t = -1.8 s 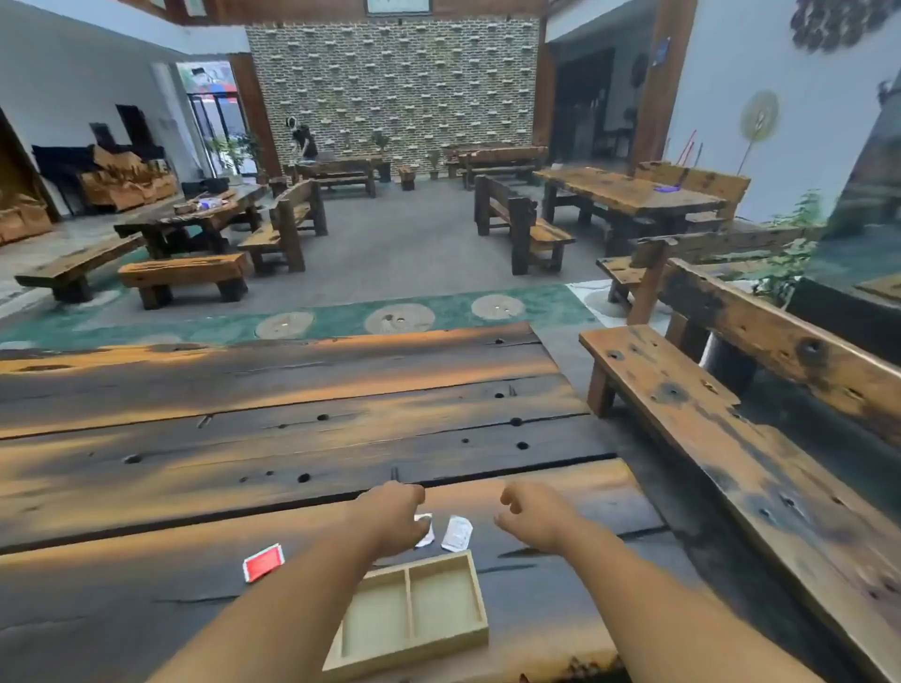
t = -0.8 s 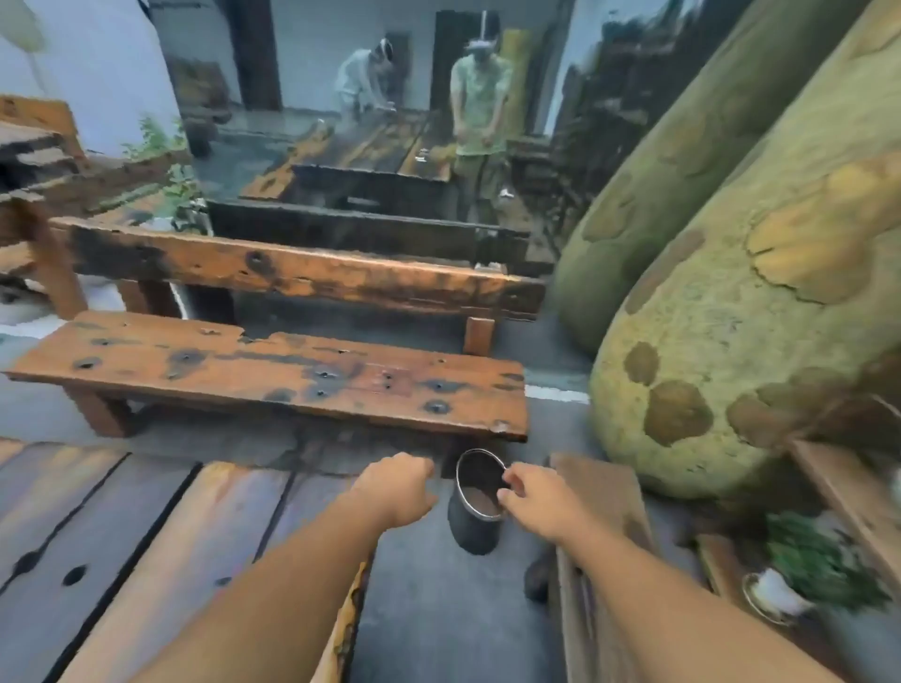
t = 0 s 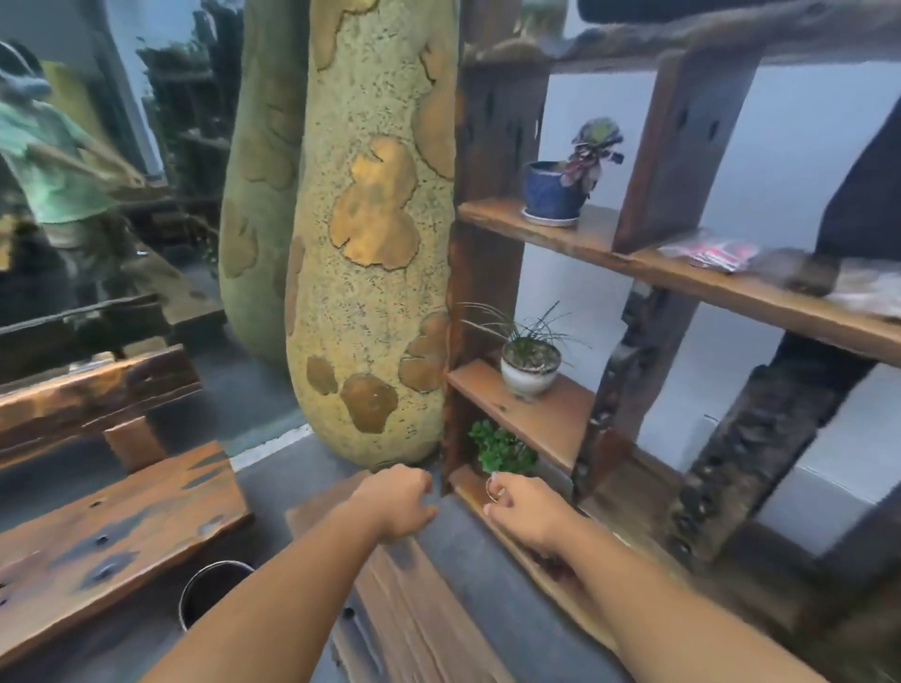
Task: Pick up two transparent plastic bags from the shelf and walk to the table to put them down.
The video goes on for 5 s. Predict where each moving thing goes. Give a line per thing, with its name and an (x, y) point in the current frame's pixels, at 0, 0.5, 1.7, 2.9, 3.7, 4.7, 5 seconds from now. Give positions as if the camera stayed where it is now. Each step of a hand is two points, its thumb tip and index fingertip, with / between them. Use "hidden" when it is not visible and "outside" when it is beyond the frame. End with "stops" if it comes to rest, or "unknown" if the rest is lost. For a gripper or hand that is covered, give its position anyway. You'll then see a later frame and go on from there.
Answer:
clear zip bag for red packets: (710, 252) (710, 252) hidden (719, 280) (729, 243) (698, 246) (662, 241)
clear zip bag of white and brown packets: (869, 287) (869, 287) (869, 287) outside outside outside outside
bunch of small red packets: (715, 256) (715, 256) hidden (708, 285) (711, 260) (678, 282) (643, 272)
left hand: (435, 506)/(426, 490) (641, 453)/(630, 443) (755, 248)/(754, 246) (778, 245)/(762, 248) (812, 179)/(781, 192) (825, 169)/(767, 179) (790, 170)/(731, 177)
right hand: (485, 510)/(492, 501) (701, 480)/(707, 478) (846, 266)/(852, 271) (874, 261)/(892, 272) outside outside (897, 163)/outside

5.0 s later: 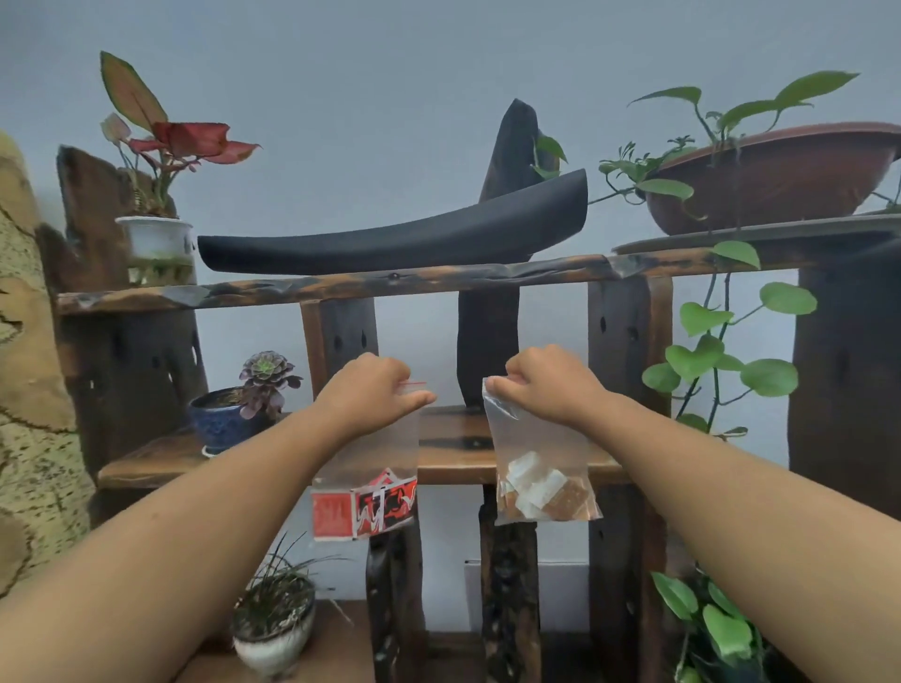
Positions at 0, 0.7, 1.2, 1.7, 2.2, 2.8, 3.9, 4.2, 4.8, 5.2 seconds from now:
clear zip bag for red packets: (367, 470) (97, 671) outside hidden hidden hidden hidden hidden hidden hidden
clear zip bag of white and brown packets: (539, 458) (353, 553) outside hidden hidden hidden hidden hidden hidden hidden
bunch of small red packets: (363, 508) outside outside hidden hidden hidden hidden hidden hidden hidden
left hand: (434, 390)/(398, 404) (212, 496)/(137, 541) outside unknown
right hand: (488, 377)/(526, 398) (283, 472)/(335, 483) outside unknown

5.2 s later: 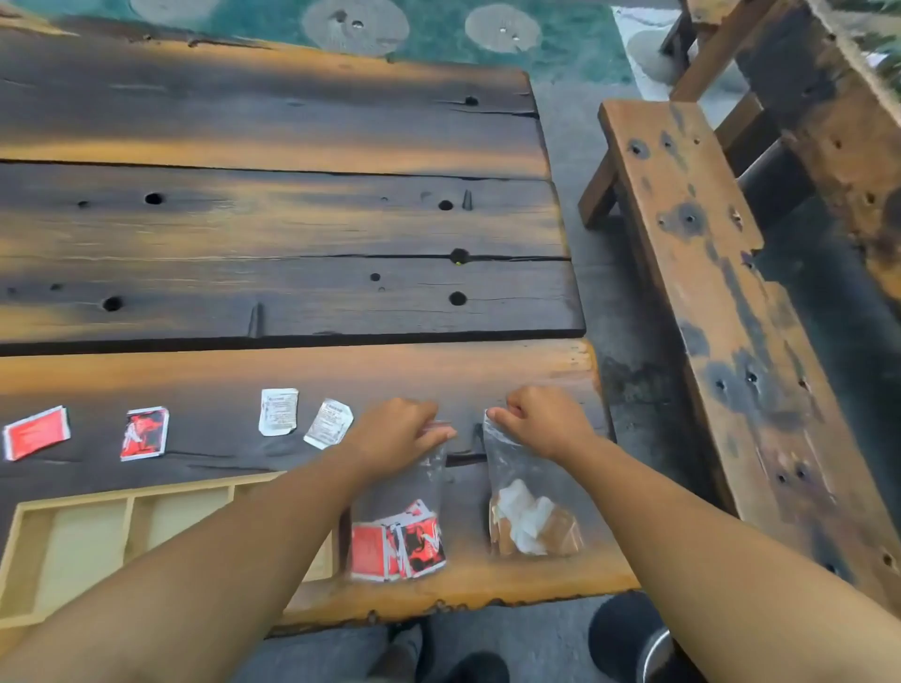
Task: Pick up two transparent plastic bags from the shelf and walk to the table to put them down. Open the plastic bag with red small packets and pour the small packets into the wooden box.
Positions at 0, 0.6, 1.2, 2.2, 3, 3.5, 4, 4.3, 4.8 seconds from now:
clear zip bag for red packets: (398, 513) (403, 494) (400, 485) (406, 484) (407, 515) (301, 584) (198, 583) (114, 563) outside
clear zip bag of white and brown packets: (531, 493) (529, 481) (529, 477) (526, 470) stops
bunch of small red packets: (397, 545) (399, 525) (398, 525) (416, 528) (427, 562) (340, 624) (239, 632) (130, 622) outside
left hand: (454, 428)/(418, 429) (457, 404)/(428, 406) (423, 407)/(403, 390) (405, 515)/(369, 491) (414, 543)/(386, 531) (316, 621)/(303, 597) (219, 615)/(195, 587) (117, 588)/(105, 552) outside
right hand: (491, 409)/(525, 424) (488, 394)/(517, 407) (485, 390)/(494, 372) (431, 533)/(445, 510) (447, 558)/(437, 546) (360, 604)/(346, 591) (261, 583)/(253, 567) (101, 494)/(121, 485) outside

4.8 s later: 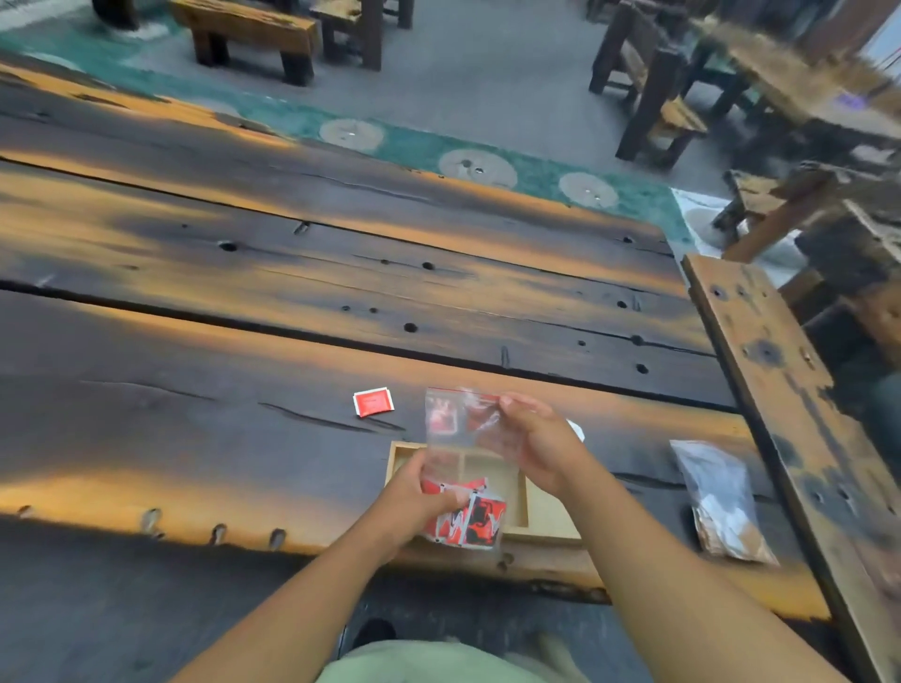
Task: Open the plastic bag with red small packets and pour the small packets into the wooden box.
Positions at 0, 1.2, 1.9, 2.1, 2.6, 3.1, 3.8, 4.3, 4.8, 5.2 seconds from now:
clear zip bag for red packets: (466, 468) (519, 476) (494, 494) (497, 496) (496, 493) (504, 496) (512, 502) stops
bunch of small red packets: (466, 515) (521, 496) (487, 525) (490, 532) (487, 534) (493, 534) (498, 544) (503, 543) (504, 543) (511, 541)
left hand: (469, 492)/(454, 461) (513, 439)/(506, 448) (504, 453)/(512, 443) (512, 461)/(513, 436) (513, 469)/(514, 441) (513, 462)/(517, 458) (524, 474)/(524, 485) (516, 463)/(520, 486) (532, 448)/(525, 478) (520, 441)/(536, 471)
right hand: (497, 402)/(481, 403) (526, 423)/(509, 432) (508, 427)/(504, 453) (503, 435)/(503, 457) (518, 460)/(508, 465) (515, 461)/(517, 476) (526, 474)/(530, 485) (521, 464)/(519, 484) (519, 461)/(510, 482) (522, 460)/(505, 478)

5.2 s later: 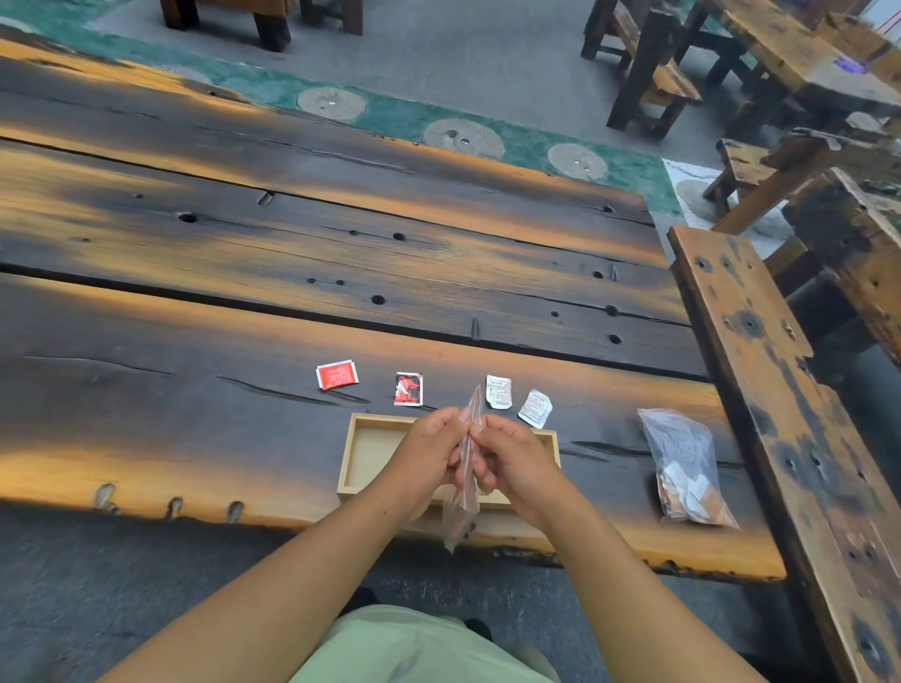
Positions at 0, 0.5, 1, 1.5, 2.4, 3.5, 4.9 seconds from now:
clear zip bag for red packets: (463, 470) (464, 472) (453, 454) (445, 453) (493, 402) (426, 372) (395, 478)
bunch of small red packets: (458, 507) (459, 501) (450, 472) (438, 466) (480, 423) (436, 459) (396, 512)
left hand: (469, 409)/(484, 438) (464, 416)/(481, 431) (454, 411)/(464, 432) (424, 404)/(402, 427) (520, 483)/(478, 319) (440, 296)/(459, 283) (387, 440)/(428, 475)
right hand: (472, 428)/(454, 446) (473, 429)/(458, 444) (470, 427)/(467, 445) (493, 424)/(499, 447) (557, 359)/(575, 388) (462, 369)/(426, 378) (406, 497)/(392, 511)

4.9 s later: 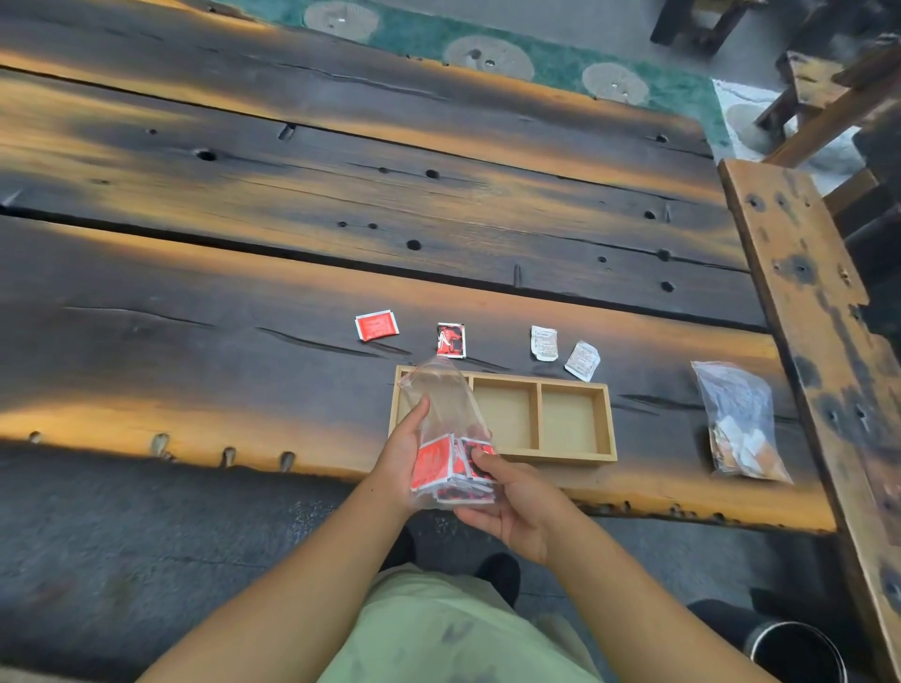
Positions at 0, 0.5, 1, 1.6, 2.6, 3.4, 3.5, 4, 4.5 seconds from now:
clear zip bag for red packets: (449, 434) (443, 438) (446, 442) (449, 436) (457, 417) (501, 396) (506, 395) (624, 375) (715, 404)
bunch of small red packets: (452, 468) (448, 461) (446, 446) (439, 422) hidden (430, 398) stops
left hand: (439, 395)/(480, 430) (430, 401)/(472, 437) (438, 411)/(461, 419) (424, 391)/(453, 404) (426, 354)/(455, 373) (456, 319)/(482, 329) (459, 316)/(498, 330) (570, 307)/(596, 314) (677, 340)/(693, 349)
right hand: (466, 454)/(449, 467) (462, 453)/(446, 468) (469, 454)/(446, 470) (475, 448)/(449, 463) (485, 454)/(463, 470) (546, 448)/(526, 461) (551, 449)/(532, 462) (623, 439)/(606, 442) (732, 460)/(723, 463)

